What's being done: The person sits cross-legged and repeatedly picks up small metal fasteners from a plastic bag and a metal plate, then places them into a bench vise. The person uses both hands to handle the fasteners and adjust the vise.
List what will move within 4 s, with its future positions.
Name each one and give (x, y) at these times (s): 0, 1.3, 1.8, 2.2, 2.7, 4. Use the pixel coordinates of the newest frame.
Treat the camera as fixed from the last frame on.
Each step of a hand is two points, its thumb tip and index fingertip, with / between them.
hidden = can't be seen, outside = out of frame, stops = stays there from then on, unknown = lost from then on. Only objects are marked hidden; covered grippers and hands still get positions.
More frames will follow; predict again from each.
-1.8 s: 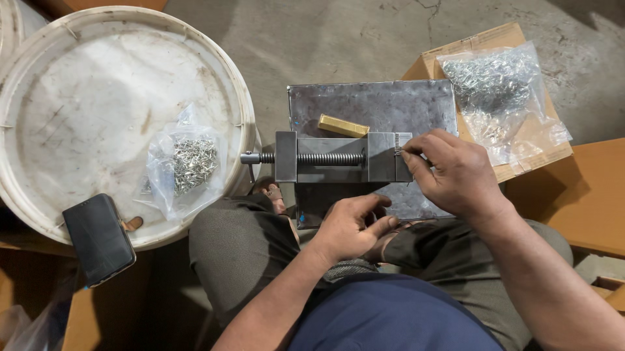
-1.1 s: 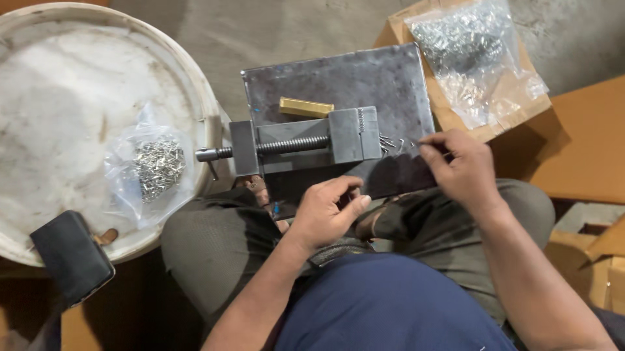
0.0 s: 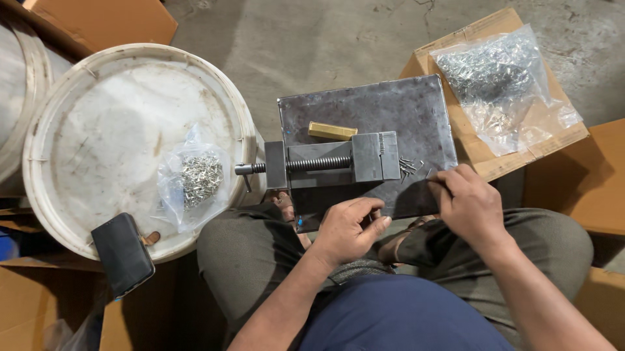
small metal fastener: hidden hidden hidden (418, 180) (386, 213) hidden
right hand: (433, 184)/(436, 178) (437, 184)/(438, 173) (420, 190)/(421, 179) (418, 188)/(423, 178) (398, 209)/(394, 214) (432, 153)/(429, 144)

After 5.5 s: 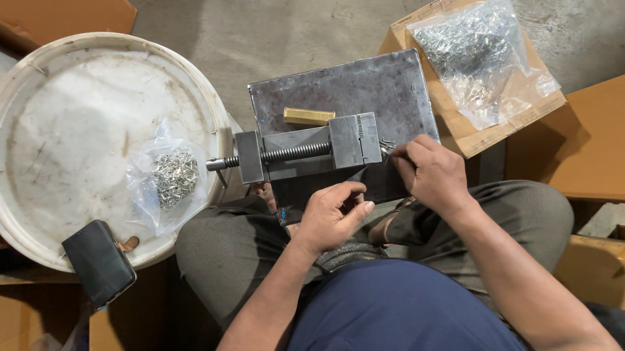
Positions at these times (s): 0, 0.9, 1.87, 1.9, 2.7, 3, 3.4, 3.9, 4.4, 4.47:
small metal fastener: (390, 152) (371, 194) (371, 137) (371, 137) hidden hidden hidden hidden hidden hidden
small metal fastener: hidden hidden hidden hidden hidden hidden hidden (402, 152) (399, 165) (397, 171)
left hand: (371, 206)/(365, 190) (366, 204)/(363, 199) (371, 204)/(368, 187) (371, 203)/(369, 187) (372, 208)/(365, 194) (374, 208)/(367, 196) (374, 208)/(366, 194) (374, 208)/(369, 191) (374, 206)/(370, 178) (375, 205)/(370, 173)
right hand: (396, 160)/(398, 155) (380, 193)/(377, 191) (386, 142)/(383, 135) (391, 136)/(388, 130) (438, 159)/(438, 141) (422, 164)/(420, 154) (412, 159)/(414, 154) (409, 156)/(411, 150) (410, 166)/(406, 168) (407, 171)/(404, 172)

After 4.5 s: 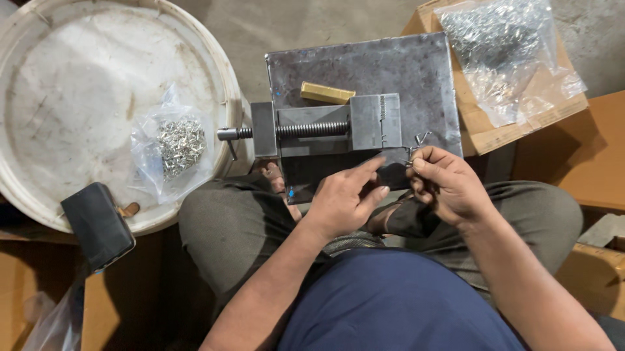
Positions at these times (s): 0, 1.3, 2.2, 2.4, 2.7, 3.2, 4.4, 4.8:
small metal fastener: (410, 159) (381, 175) (402, 155) (393, 126) (385, 124) hidden hidden hidden
small metal fastener: hidden hidden hidden hidden hidden (367, 161) (383, 125) hidden
left hand: (385, 191)/(384, 158) (378, 179)/(375, 181) (375, 177)/(373, 180) (374, 169)/(373, 177) (368, 164)/(371, 173) (360, 163)/(366, 172) (368, 173)/(376, 180) (370, 175)/(378, 183)
right hand: (421, 160)/(417, 161) (390, 180)/(385, 174) (412, 150)/(412, 151) (406, 129)/(408, 124) (392, 132)/(393, 125) (381, 178)/(386, 167) (392, 134)/(393, 128) (383, 181)/(382, 168)

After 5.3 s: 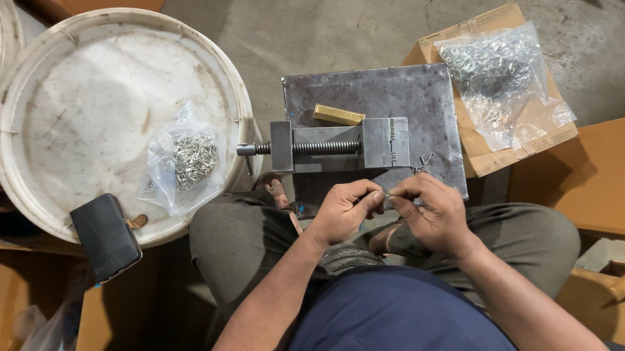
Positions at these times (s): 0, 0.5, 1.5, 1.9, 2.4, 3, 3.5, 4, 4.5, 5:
small metal fastener: (387, 196) (381, 196) (405, 163) (395, 146) (393, 148) (394, 144) (393, 143) hidden hidden hidden
left hand: (381, 196)/(386, 201) (384, 200)/(386, 204) (383, 195)/(382, 184) (387, 200)/(385, 187) (385, 201)/(383, 187) (389, 200)/(386, 186) stops
right hand: (392, 198)/(396, 191) (393, 203)/(390, 196) (412, 161)/(416, 159) (401, 154)/(405, 148) (420, 154)/(416, 145) (403, 152)/(399, 143) (407, 152)/(398, 144) (414, 148)/(411, 138) (401, 151)/(407, 139) (400, 144)/(406, 135)

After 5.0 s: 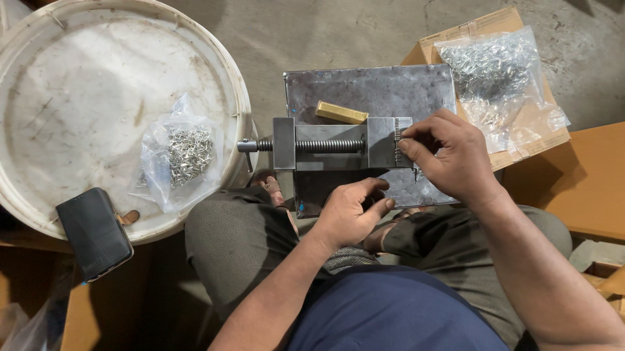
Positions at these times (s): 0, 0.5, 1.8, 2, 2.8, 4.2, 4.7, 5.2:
small metal fastener: hidden hidden (424, 160) (426, 160) (393, 197) hidden hidden hidden
right hand: (402, 144)/(408, 135) (445, 146)/(445, 136) (429, 156)/(437, 151) (431, 155)/(438, 151) (399, 201)/(399, 194) (441, 159)/(439, 150) (414, 173)/(416, 168) (434, 164)/(433, 160)

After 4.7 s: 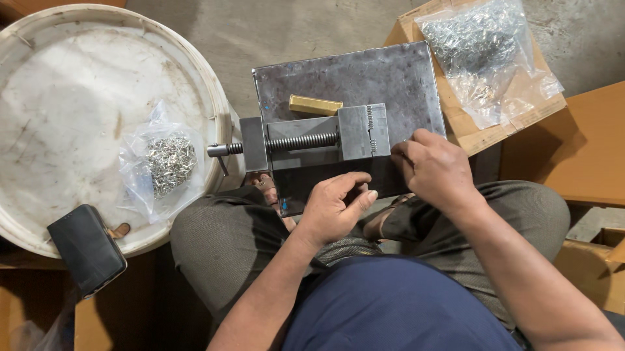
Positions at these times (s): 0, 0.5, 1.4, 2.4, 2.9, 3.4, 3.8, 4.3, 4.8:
small metal fastener: hidden hidden (402, 155) (376, 181) (377, 134) hidden hidden hidden hidden
small metal fastener: hidden hidden hidden hidden hidden hidden (361, 172) (378, 192) (384, 156)
left hand: (374, 194)/(369, 179) (375, 194)/(370, 177) (375, 196)/(370, 179) (369, 193)/(371, 183) (370, 187)/(369, 181) (357, 175)/(358, 173) (360, 180)/(359, 176) (374, 192)/(369, 183) (365, 184)/(368, 189)
right hand: (396, 158)/(398, 153) (415, 147)/(414, 143) (410, 160)/(413, 154) (385, 186)/(383, 180) (387, 134)/(389, 129) (401, 144)/(401, 137) (377, 200)/(378, 174) (385, 198)/(385, 189) (392, 154)/(394, 149)

